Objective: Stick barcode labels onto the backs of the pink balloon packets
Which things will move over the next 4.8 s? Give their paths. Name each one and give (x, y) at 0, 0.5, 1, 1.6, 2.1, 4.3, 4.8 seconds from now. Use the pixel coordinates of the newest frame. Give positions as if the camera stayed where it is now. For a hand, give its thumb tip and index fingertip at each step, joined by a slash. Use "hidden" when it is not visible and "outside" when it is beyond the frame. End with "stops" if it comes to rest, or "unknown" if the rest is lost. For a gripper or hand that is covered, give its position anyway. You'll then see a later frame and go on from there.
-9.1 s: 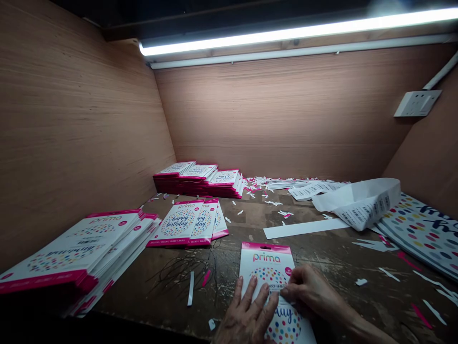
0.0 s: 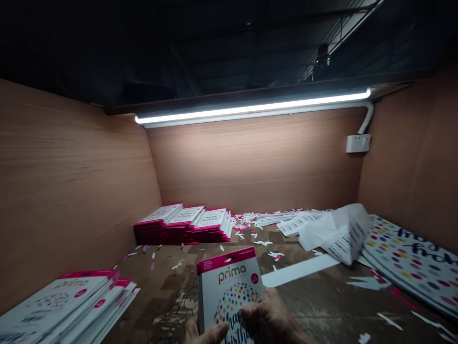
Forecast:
stack of pink balloon packets: (231, 298) hidden hidden outside outside hidden outside
long white paper strip: (301, 270) (298, 272) (305, 281) (329, 296) (308, 331) hidden outside
right hand: (243, 318)/(232, 298) (289, 285)/(284, 269) (296, 294)/(291, 286) (297, 303)/(293, 293) (273, 329)/(273, 322) unknown

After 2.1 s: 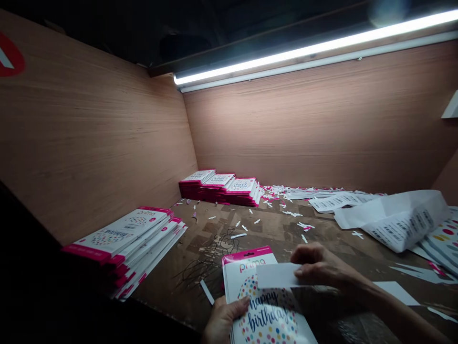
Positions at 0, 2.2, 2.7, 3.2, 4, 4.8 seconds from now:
stack of pink balloon packets: (263, 301) hidden (272, 282) (278, 287) (335, 281) (308, 304)
long white paper strip: (336, 285) hidden (279, 292) (283, 298) (282, 269) (308, 305)

